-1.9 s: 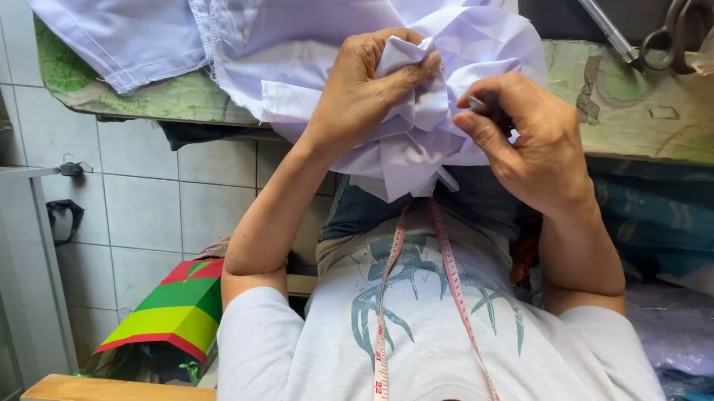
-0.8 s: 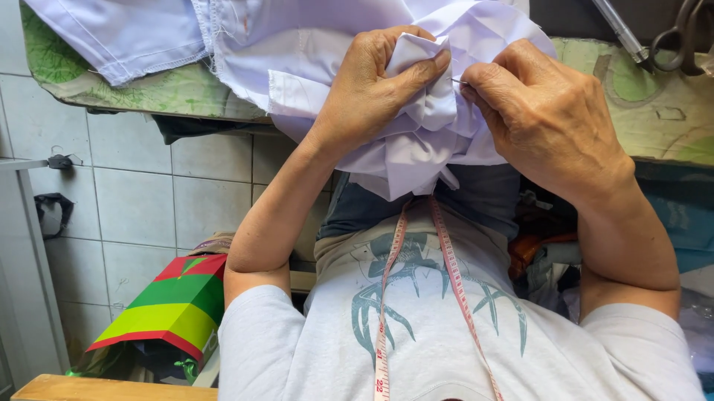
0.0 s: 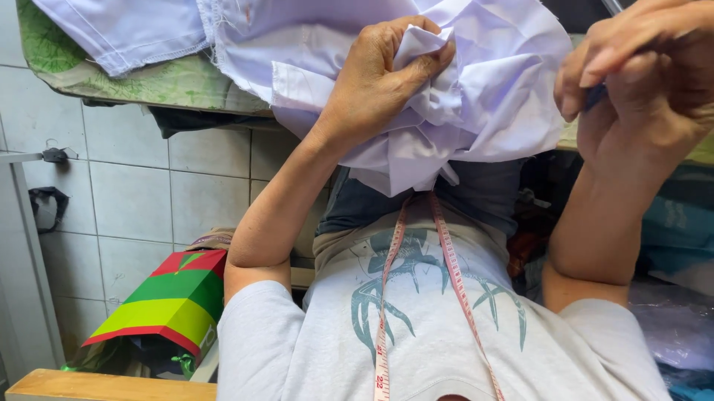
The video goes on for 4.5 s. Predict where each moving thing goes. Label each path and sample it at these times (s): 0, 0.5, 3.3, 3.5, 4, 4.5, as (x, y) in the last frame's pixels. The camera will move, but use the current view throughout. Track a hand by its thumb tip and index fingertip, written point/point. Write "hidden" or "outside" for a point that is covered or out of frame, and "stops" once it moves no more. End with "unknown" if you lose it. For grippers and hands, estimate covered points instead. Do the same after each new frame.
small black thread snips: (594, 96) (505, 98) (477, 180) (466, 89) (497, 80) (600, 70)
left hand: (456, 45)/(441, 70) (452, 50)/(441, 72) outside outside/(386, 12) (442, 122)/(414, 75) (399, 158)/(385, 149)
right hand: (494, 95)/(508, 77) (441, 101)/(472, 95) (418, 193)/(425, 169) (444, 81)/(438, 50) (436, 84)/(448, 80) (530, 41)/(589, 2)

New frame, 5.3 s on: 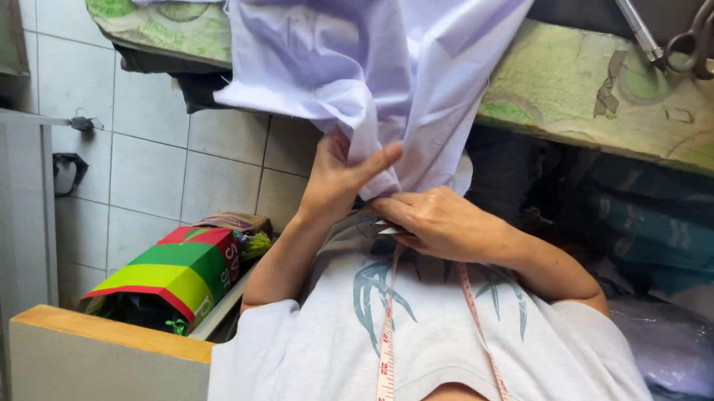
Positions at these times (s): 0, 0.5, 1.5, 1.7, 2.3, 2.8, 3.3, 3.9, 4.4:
pale lavender garment: (379, 72) (367, 97) (360, 111) (361, 111) (361, 110) (358, 112) (354, 115) (360, 116) (362, 116)
small black thread snips: (393, 228) (453, 117) (449, 153) (437, 156) (437, 155) (453, 147) (427, 156) (460, 155) (439, 160)
left hand: (397, 152)/(382, 143) (364, 142)/(359, 162) (386, 150)/(377, 160) (389, 150)/(388, 152) (394, 152)/(389, 152) (392, 148)/(387, 140) (391, 148)/(383, 147) (400, 150)/(376, 126) (402, 157)/(383, 143)
right hand: (392, 228)/(371, 206) (432, 98)/(426, 95) (396, 147)/(408, 138) (401, 138)/(412, 137) (408, 142)/(419, 143) (433, 153)/(445, 137) (414, 154)/(416, 144) (424, 150)/(435, 149) (413, 143)/(417, 147)

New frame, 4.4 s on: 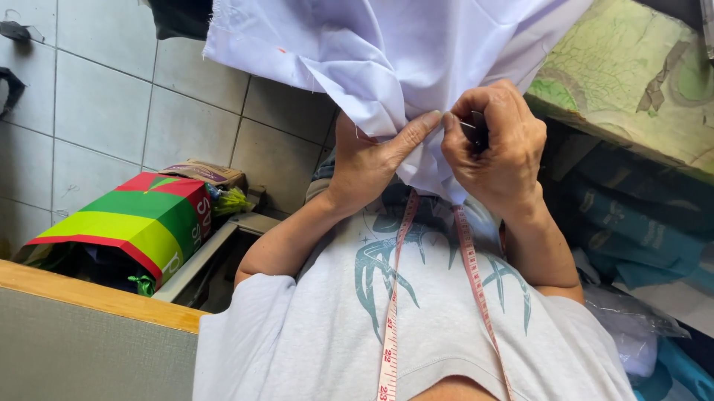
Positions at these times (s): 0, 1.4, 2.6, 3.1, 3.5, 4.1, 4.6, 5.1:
pale lavender garment: (396, 65) (479, 43) (493, 35) outside outside outside outside outside
small black thread snips: (477, 131) (677, 12) (698, 8) (611, 74) outside (665, 54) (638, 80) outside
left hand: (437, 123)/(415, 103) (470, 91)/(463, 94) (494, 64)/(492, 62) (649, 15)/outside (679, 40)/outside outside outside (605, 8)/outside
right hand: (450, 108)/(455, 112) outside outside (571, 46)/outside outside (617, 9)/(629, 16) (609, 27)/(615, 25) (706, 9)/(696, 17)

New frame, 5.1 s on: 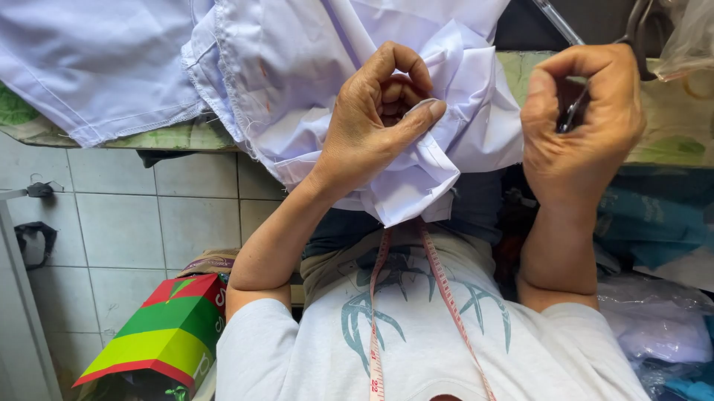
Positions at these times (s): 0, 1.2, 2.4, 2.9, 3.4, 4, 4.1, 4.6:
small black thread snips: (572, 114) (496, 145) (540, 126) (495, 148) (516, 124) (494, 146) stops
left hand: (445, 108)/(425, 91) (440, 112)/(421, 90) (441, 134)/(436, 113) (440, 135)/(433, 113) (442, 135)/(435, 131) (432, 138)/(437, 139) (431, 143)/(431, 141) (433, 144)/(430, 154)
right hand: (535, 77)/(530, 85) (462, 116)/(465, 115) (498, 98)/(510, 108) (456, 120)/(470, 123) (457, 117)/(457, 96) (456, 135)/(454, 130) (458, 130)/(460, 127) (459, 123)/(460, 123)

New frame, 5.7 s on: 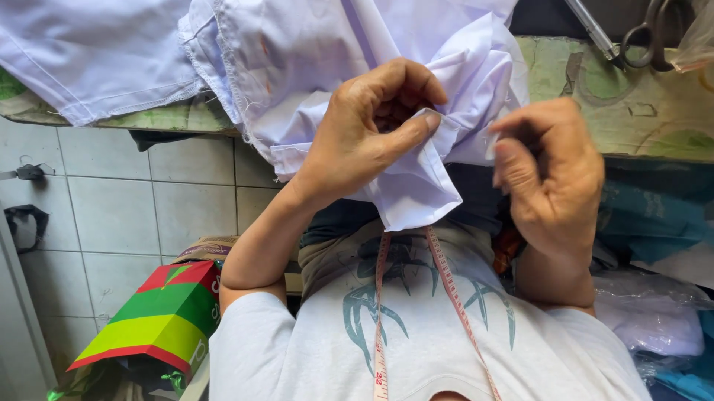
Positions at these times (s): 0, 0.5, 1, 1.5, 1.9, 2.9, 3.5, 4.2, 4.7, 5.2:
small black thread snips: (535, 154) (485, 128) (468, 138) (479, 138) (466, 140) (470, 121) (477, 126) (476, 142) (477, 149) (481, 149)
left hand: (437, 120)/(442, 106) (435, 116)/(432, 98) (431, 118)/(416, 95) (433, 120)/(417, 103) (432, 121)/(415, 101) (431, 130)/(425, 119) (433, 131)/(428, 129) (437, 130)/(429, 129) (436, 127)/(422, 129) (438, 129)/(419, 131)
right hand: (495, 147)/(494, 130) (460, 131)/(464, 134) (446, 140)/(456, 138) (456, 131)/(462, 135) (447, 141)/(454, 140) (453, 121)/(459, 130) (455, 127)/(466, 133) (464, 126)/(465, 131) (436, 127)/(458, 136) (442, 121)/(456, 130)

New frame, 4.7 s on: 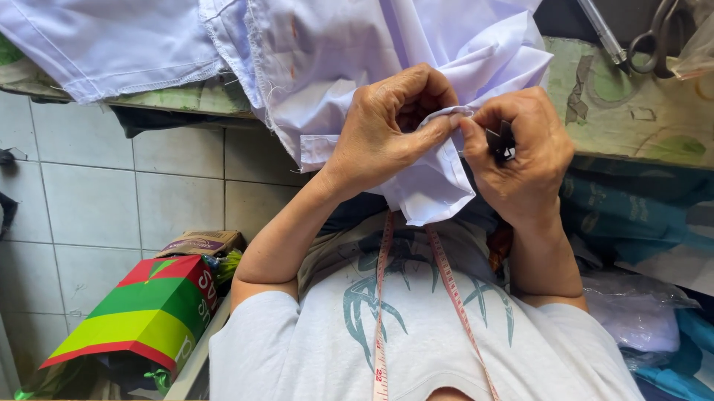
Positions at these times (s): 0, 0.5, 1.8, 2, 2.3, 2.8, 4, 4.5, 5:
pale lavender garment: (393, 72) (391, 73) (398, 79) (398, 81) (403, 83) stops
small black thread snips: (502, 141) (505, 141) (520, 129) (531, 140) (543, 143) (496, 141) (490, 138) (499, 138) (530, 127)
left hand: (465, 117)/(451, 119) (468, 119)/(448, 121) (452, 130)/(461, 131) (462, 139)/(464, 135) (469, 144)/(473, 145) (468, 140)/(474, 147) (466, 139)/(472, 131) (468, 144)/(470, 136) (471, 144)/(473, 142)
right hand: (463, 117)/(482, 128) (469, 113)/(481, 122) (492, 101)/(496, 108) (498, 108)/(503, 114) (496, 123)/(519, 108) (500, 142)/(506, 136) (485, 144)/(488, 129) (494, 137)/(496, 126) (515, 103)/(518, 100)

